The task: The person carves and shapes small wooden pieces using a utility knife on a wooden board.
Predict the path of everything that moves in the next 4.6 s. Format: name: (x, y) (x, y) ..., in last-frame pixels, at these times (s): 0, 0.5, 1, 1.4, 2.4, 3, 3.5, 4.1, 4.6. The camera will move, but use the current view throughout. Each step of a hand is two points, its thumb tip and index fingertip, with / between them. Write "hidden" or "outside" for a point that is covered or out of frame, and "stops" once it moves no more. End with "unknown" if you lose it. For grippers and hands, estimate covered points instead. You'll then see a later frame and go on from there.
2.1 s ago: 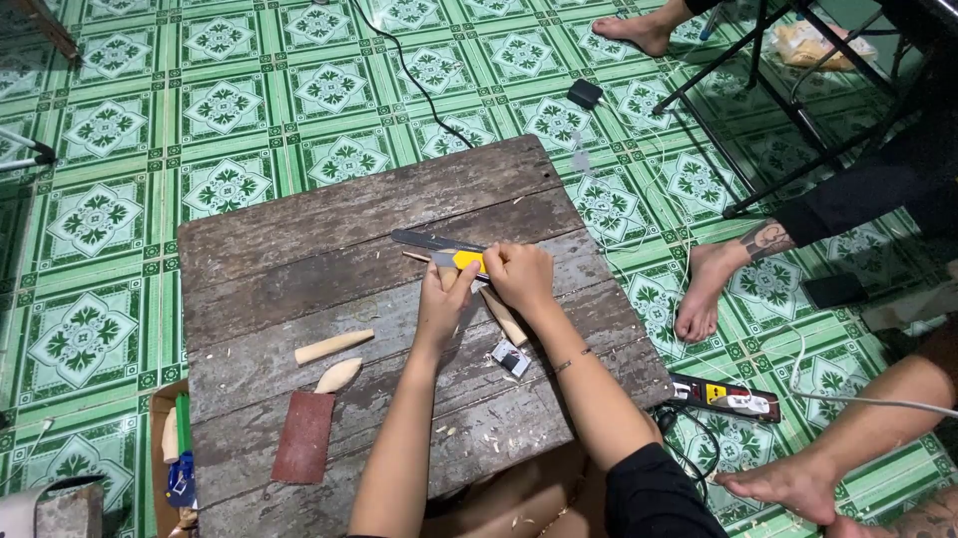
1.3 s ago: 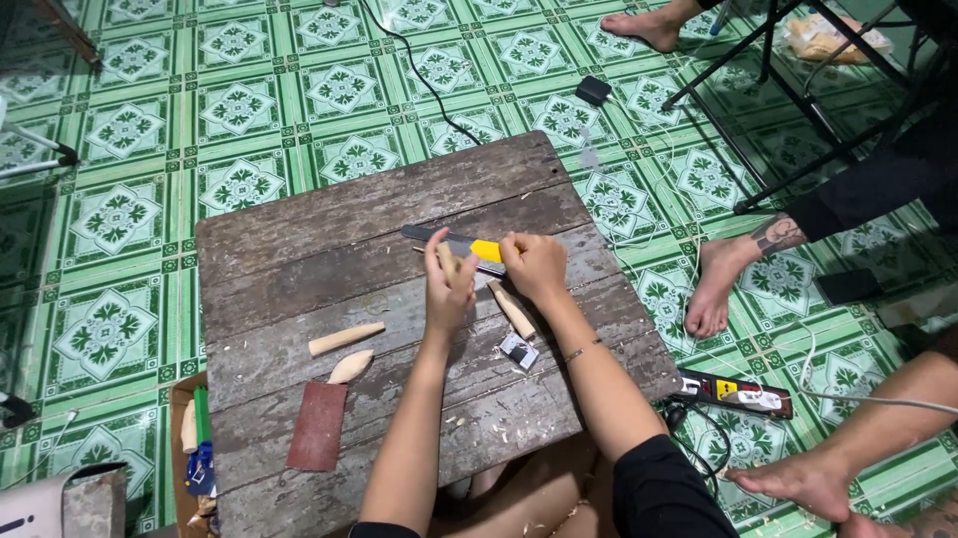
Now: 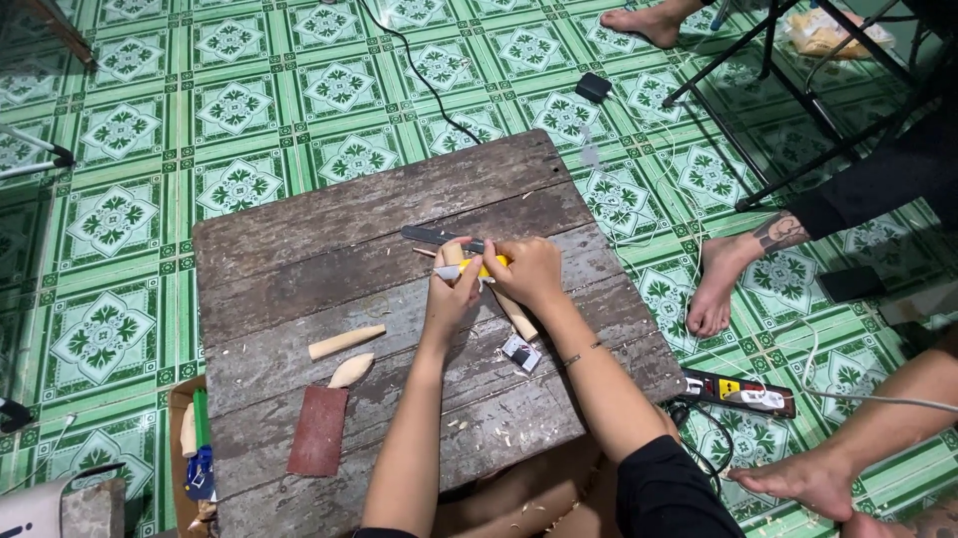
left hand: (478, 257)/(471, 239) (478, 259)/(469, 240) (480, 260)/(472, 240) (480, 259)/(472, 240) (494, 261)/(477, 258) (486, 256)/(470, 260) (497, 265)/(480, 262) (493, 259)/(474, 258) (492, 256)/(475, 260)
right hand: (488, 247)/(501, 265) (488, 249)/(502, 268) (486, 248)/(502, 270) (486, 249)/(501, 269) (503, 241)/(513, 266) stops

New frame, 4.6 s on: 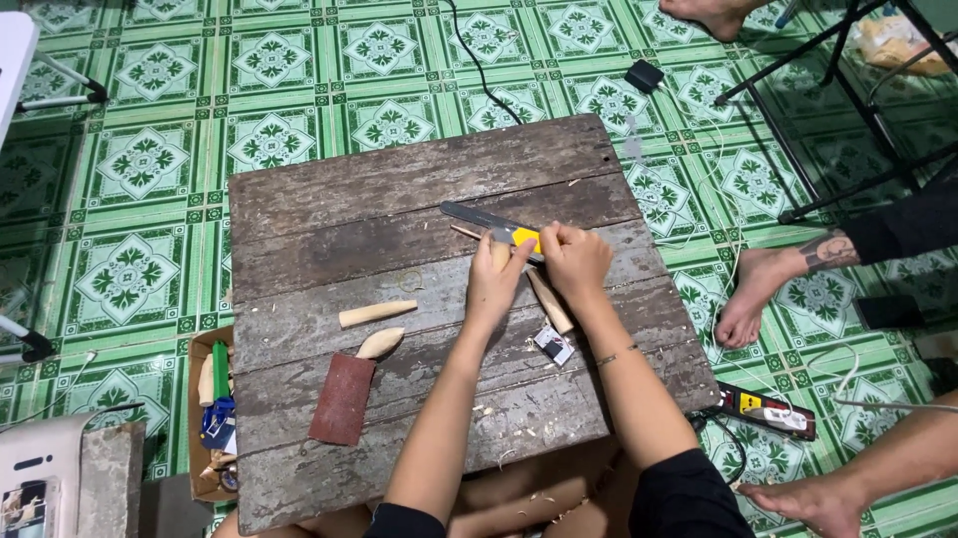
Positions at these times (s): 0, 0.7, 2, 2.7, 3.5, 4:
yellow utility knife: (527, 239) (528, 243) (542, 244) (538, 243) (546, 236) (550, 239)
short wooden dowel: (500, 251) (502, 249) (507, 249) (508, 251) (510, 255) (518, 263)
left hand: (536, 241)/(516, 243) (539, 245)/(518, 241) (546, 252)/(517, 230) (547, 251)/(516, 238) (553, 256)/(525, 252) (557, 260)/(524, 279)
right hand: (551, 225)/(553, 253) (554, 227)/(559, 256) (567, 224)/(574, 257) (566, 224)/(571, 255) (572, 218)/(576, 248) (575, 219)/(582, 250)

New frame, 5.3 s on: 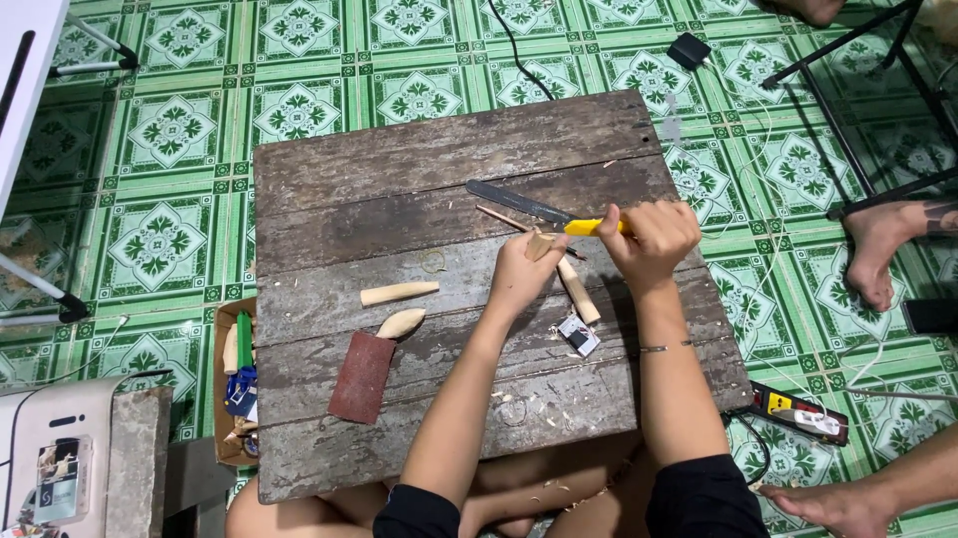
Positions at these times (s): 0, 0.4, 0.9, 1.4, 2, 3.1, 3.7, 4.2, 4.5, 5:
yellow utility knife: (585, 227) (585, 217) (580, 220) (578, 220) (596, 182) (565, 221) (587, 212) (581, 216) (569, 233) (565, 230)
short wooden dowel: (540, 244) (540, 242) (538, 241) (537, 241) (531, 223) (537, 226) (536, 224) (541, 227) (539, 219) (539, 219)
left hand: (569, 243)/(553, 262) (570, 244)/(552, 266) (568, 243)/(553, 264) (566, 243)/(550, 264) (547, 226)/(537, 213) (546, 234)/(547, 200) (551, 229)/(546, 196) (559, 235)/(538, 199) (565, 244)/(544, 193) (575, 238)/(544, 197)
right hand: (613, 203)/(622, 227) (616, 195)/(621, 219) (613, 198)/(618, 221) (612, 199)/(615, 221) (607, 184)/(598, 202) (575, 207)/(599, 229) (617, 190)/(614, 227) (607, 198)/(607, 229) (595, 207)/(602, 235) (596, 210)/(598, 236)

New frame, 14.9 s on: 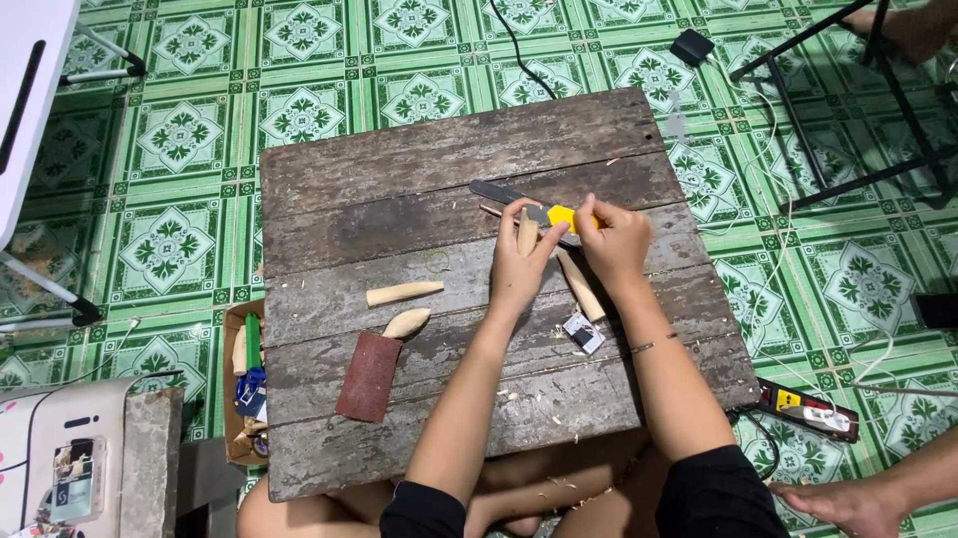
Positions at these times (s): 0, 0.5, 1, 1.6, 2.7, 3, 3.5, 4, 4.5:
left hand: (567, 226)/(537, 205) (574, 234)/(544, 180) (573, 238)/(546, 194) (573, 232)/(536, 184) (570, 234)/(536, 184) (568, 236)/(538, 195) (567, 220)/(537, 198) (574, 233)/(546, 202) (571, 229)/(538, 187)

